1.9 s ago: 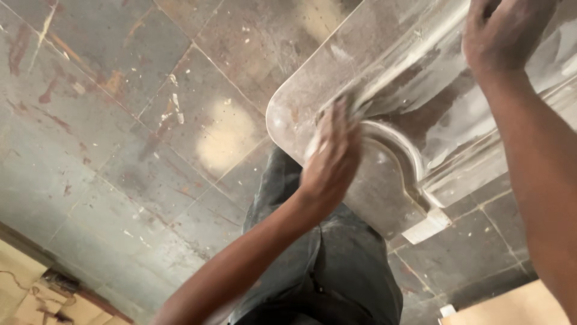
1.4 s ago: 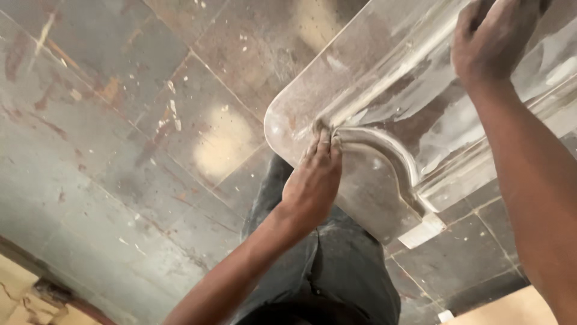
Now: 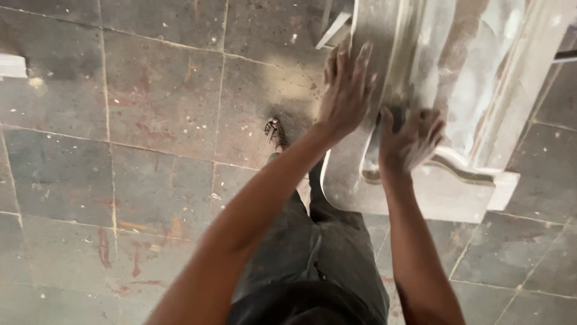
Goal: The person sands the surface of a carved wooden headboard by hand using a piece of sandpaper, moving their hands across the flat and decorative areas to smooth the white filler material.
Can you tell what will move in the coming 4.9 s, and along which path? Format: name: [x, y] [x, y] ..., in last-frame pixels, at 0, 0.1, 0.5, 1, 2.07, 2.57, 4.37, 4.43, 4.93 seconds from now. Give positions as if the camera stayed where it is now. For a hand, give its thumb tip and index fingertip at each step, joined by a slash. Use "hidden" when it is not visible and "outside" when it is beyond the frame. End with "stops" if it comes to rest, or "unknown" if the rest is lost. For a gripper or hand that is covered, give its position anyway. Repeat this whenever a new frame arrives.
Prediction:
small folded piece of dark gray sandpaper: [396, 117] [394, 134] [402, 41] [414, 46] [396, 142] [392, 150] [409, 72] [405, 113] outside
left hand: [373, 80]/[370, 47] [384, 63]/[372, 29] [369, 61]/[368, 29] [374, 71]/[375, 37] outside outside outside outside outside
right hand: [384, 110]/[409, 117] [382, 124]/[409, 134] [405, 32]/[423, 37] [413, 41]/[437, 24] [391, 126]/[415, 136] [386, 131]/[402, 143] [402, 66]/[420, 69] [397, 103]/[413, 110] outside

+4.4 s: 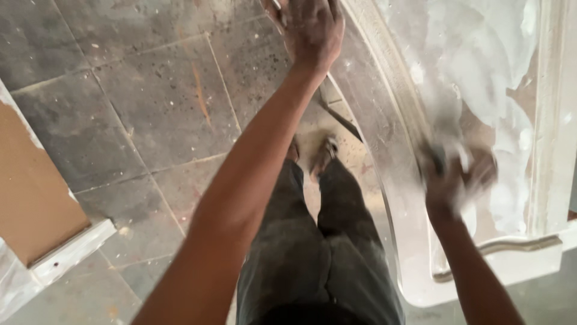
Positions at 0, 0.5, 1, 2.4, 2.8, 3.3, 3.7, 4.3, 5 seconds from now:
small folded piece of dark gray sandpaper: [436, 158] [382, 37] hidden hidden [404, 86] [416, 129] hidden hidden hidden
left hand: [328, 13]/outside outside outside outside outside outside outside outside outside
right hand: [422, 150]/[443, 151] [376, 45]/[385, 33] unknown

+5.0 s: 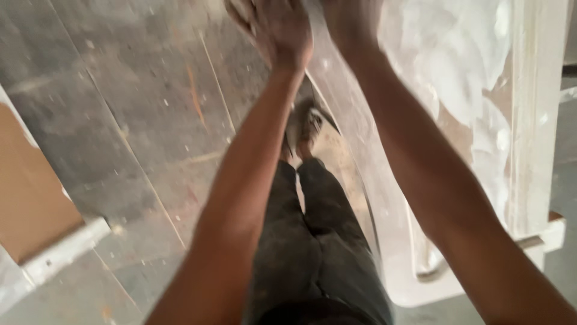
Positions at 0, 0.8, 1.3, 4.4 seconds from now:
right hand: [344, 17]/[354, 13] [323, 21]/[332, 13] outside unknown

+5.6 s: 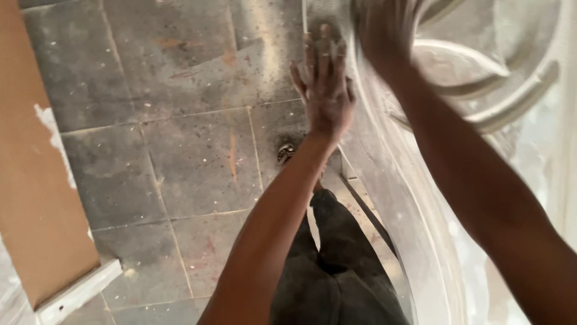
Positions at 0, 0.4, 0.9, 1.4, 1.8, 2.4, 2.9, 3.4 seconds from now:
small folded piece of dark gray sandpaper: hidden [427, 180] [469, 259] [398, 138] [469, 317] [467, 297] [465, 279] [457, 294]
left hand: [342, 67]/[342, 34] [351, 64]/[353, 37] [344, 78]/[359, 61] [351, 78]/[362, 64] [401, 170]/[421, 168] [443, 299]/[441, 298] [438, 246]/[454, 246] [432, 243]/[452, 239]
right hand: [358, 53]/[356, 28] [413, 180]/[412, 157] [440, 246]/[441, 241] [399, 142]/[402, 137] [467, 304]/[464, 311] [460, 312]/[481, 305] [445, 293]/[461, 285] [454, 319]/[450, 301]

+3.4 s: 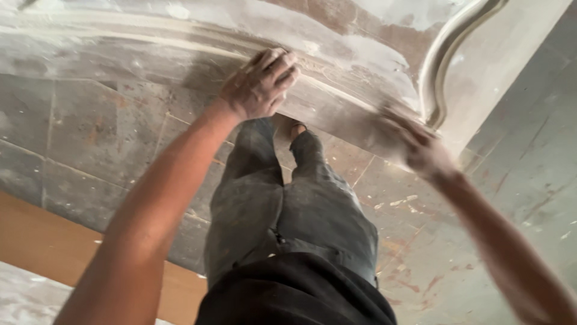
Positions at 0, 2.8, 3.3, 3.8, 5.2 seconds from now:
left hand: [287, 92]/[294, 69] [106, 22]/[86, 3] [109, 33]/[104, 29] unknown
right hand: [414, 137]/[379, 125] [173, 25]/[132, 21] [217, 35]/[190, 19] [232, 46]/[208, 33] [189, 36]/[159, 22]

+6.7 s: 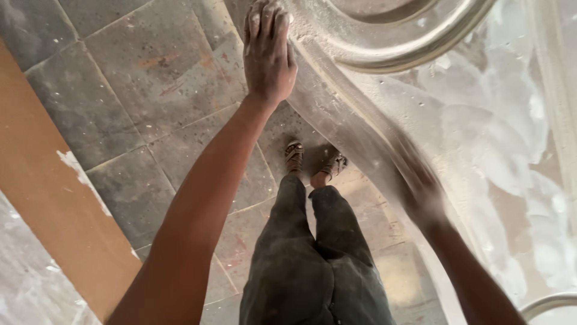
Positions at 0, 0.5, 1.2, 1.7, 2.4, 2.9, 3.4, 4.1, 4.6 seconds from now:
small folded piece of dark gray sandpaper: hidden [456, 267] [481, 300] [550, 286] [563, 220] [556, 207] [552, 226] [547, 252] [563, 264]
left hand: [283, 38]/[282, 13] [293, 31]/outside [456, 229]/[474, 245] [517, 231]/[537, 224] [541, 237]/[574, 235] [526, 234]/[545, 255] [538, 208]/[531, 223] [541, 285]/[530, 279] [564, 296]/[533, 277]
right hand: [389, 169]/[388, 147] [450, 284]/[449, 261] [470, 312]/[477, 299] [536, 297]/[550, 287] [539, 247]/[548, 228] [555, 291]/outside [564, 295]/outside [557, 291]/outside [556, 292]/outside

